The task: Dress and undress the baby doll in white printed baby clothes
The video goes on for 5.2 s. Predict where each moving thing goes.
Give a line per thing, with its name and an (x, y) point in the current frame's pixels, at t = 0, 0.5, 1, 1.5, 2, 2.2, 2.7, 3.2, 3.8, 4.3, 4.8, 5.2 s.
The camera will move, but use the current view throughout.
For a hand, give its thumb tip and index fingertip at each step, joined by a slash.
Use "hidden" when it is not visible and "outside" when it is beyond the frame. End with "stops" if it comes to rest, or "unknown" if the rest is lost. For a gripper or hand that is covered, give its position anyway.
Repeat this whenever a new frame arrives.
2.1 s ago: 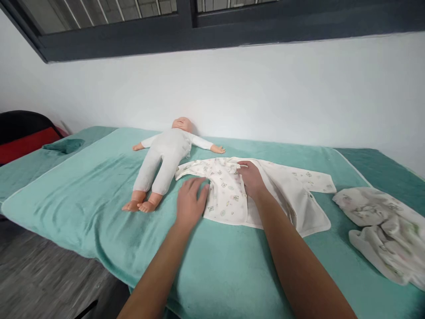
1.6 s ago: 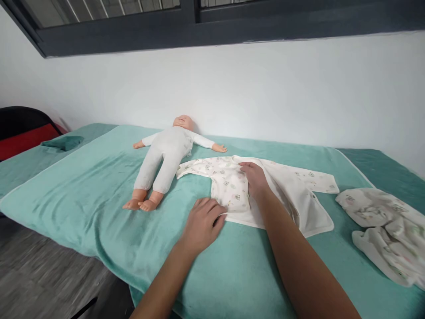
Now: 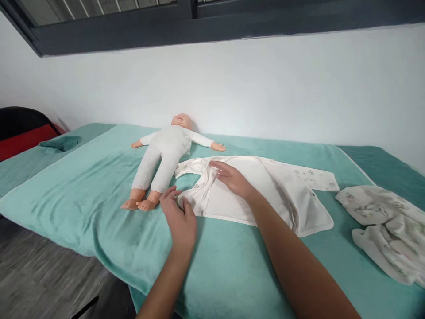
baby doll: (167, 145) (167, 145) (167, 145) (167, 145) (167, 145) (167, 145) (167, 145) (167, 145) (167, 145) (169, 147) (166, 141) (224, 166)
left hand: (185, 197)/(183, 192) (199, 201)/(204, 197) (205, 200)/(206, 197) (210, 203)/(212, 205) (212, 203)/(216, 190) (214, 204)/(217, 192) (212, 204)/(218, 196) (212, 218)/(211, 225) (181, 194)/(185, 190) (156, 152)/(153, 145) (155, 136)/(164, 139) (212, 161)/(214, 156)
right hand: (216, 175)/(209, 162) (206, 180)/(206, 166) (200, 184)/(199, 170) (206, 168)/(206, 160) (217, 161)/(223, 154) (229, 161)/(236, 153) (240, 163)/(250, 156) (241, 189)/(249, 177) (243, 201)/(250, 186) (191, 129)/(196, 130) unknown

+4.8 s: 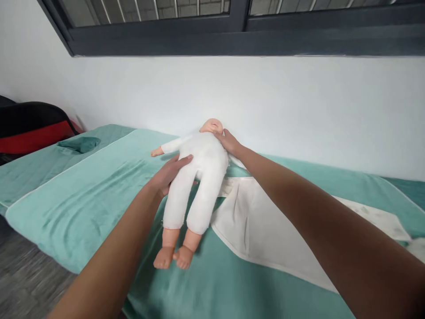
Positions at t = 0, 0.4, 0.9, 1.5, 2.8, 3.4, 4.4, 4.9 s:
baby doll: (201, 159) (276, 201) (304, 224) (301, 225) (332, 234) (324, 228) (305, 227) (307, 232)
white printed baby shirt: (279, 226) (279, 226) (279, 226) (237, 212) (259, 223) (254, 218) (320, 245) (282, 217)
left hand: (194, 155)/(198, 157) (277, 202)/(263, 187) (293, 220)/(284, 205) (264, 204)/(266, 203) (241, 185)/(242, 187) (239, 187)/(241, 190) (280, 177)/(275, 183) (286, 185)/(286, 186)

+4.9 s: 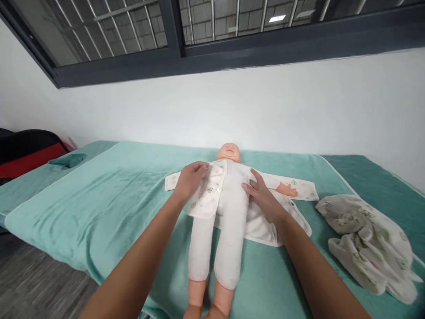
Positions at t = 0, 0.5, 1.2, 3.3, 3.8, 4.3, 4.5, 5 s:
baby doll: (224, 197) (225, 197) (227, 198) (218, 191) (219, 201) stops
white printed baby shirt: (222, 193) (221, 191) (220, 192) (253, 198) (235, 191) (235, 188) (233, 188) (227, 188)
left hand: (208, 165)/(213, 167) (204, 195)/(203, 198) (176, 189)/(176, 184) (249, 176)/(251, 168) (250, 172)/(246, 162) (234, 163)/(236, 162) (231, 159)/(234, 161) (218, 169)/(211, 164)
right hand: (242, 180)/(252, 168) (243, 179)/(251, 168) (279, 176)/(278, 174) (273, 169)/(261, 166) (245, 202)/(235, 185) (236, 221)/(252, 226) (236, 215)/(249, 228) (225, 220)/(226, 205)

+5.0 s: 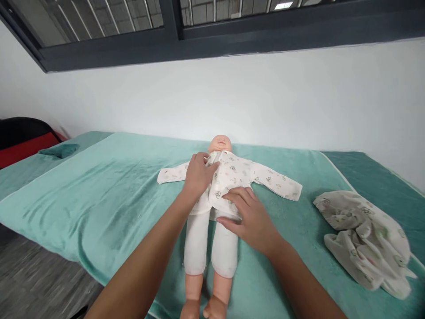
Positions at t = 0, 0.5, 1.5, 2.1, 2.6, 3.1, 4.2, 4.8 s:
baby doll: (214, 197) (214, 197) (214, 197) (214, 197) (219, 196) (231, 183) (230, 187) (230, 187)
white printed baby shirt: (224, 182) (220, 181) (212, 182) (216, 183) (221, 183) (231, 173) (233, 175) (234, 176)
left hand: (216, 162)/(210, 157) (214, 159)/(216, 161) (191, 195)/(201, 198) (188, 186)/(191, 183) (202, 176)/(207, 177) (215, 168)/(217, 165) (180, 171)/(175, 169) (170, 165)/(167, 166)
right hand: (221, 215)/(224, 199) (231, 209)/(234, 215) (216, 182)/(212, 181) (230, 172)/(230, 180) (244, 173)/(251, 190) (254, 168)/(255, 177) (298, 181)/(305, 180) (304, 172)/(306, 168)

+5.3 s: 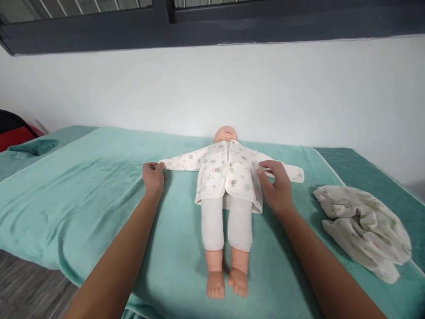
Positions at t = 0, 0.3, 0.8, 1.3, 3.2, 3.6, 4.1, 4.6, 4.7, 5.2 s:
white printed baby shirt: (228, 172) (229, 172) (229, 172) (228, 169) (228, 188) stops
white printed baby pants: (365, 228) (365, 228) (365, 228) (365, 228) (250, 267) hidden hidden hidden hidden hidden
left hand: (163, 163)/(157, 164) (164, 168)/(157, 165) (164, 168)/(158, 164) (164, 167)/(160, 164) (216, 173)/(229, 168) (229, 211)/(235, 202) unknown
right hand: (262, 170)/(261, 166) (231, 199)/(231, 188) (234, 196)/(234, 199) (229, 192)/(224, 195) (254, 217)/(261, 235) (245, 223)/(255, 174) unknown

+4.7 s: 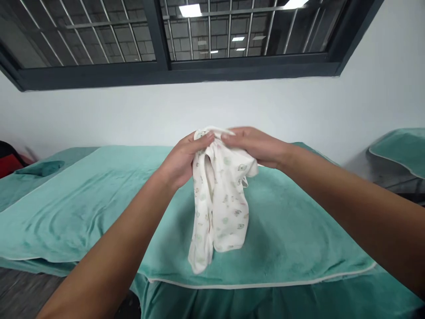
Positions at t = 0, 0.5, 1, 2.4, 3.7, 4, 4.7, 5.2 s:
white printed baby pants: (221, 191) (223, 193) (222, 188) (227, 217) (225, 210) (223, 203) (217, 207) (217, 204)
left hand: (221, 134)/(221, 141) (227, 160)/(229, 155) (222, 165)/(227, 158) (239, 201)/(240, 199) (234, 194)/(238, 187) (233, 183)/(231, 179) (228, 174)/(222, 176) (225, 184)/(223, 184)
right hand: (217, 141)/(221, 146) (228, 130)/(222, 149) (229, 134)/(218, 147) (240, 201)/(234, 202) (251, 188)/(244, 184) (249, 178)/(247, 179) (218, 187)/(219, 186) (225, 176)/(230, 177)

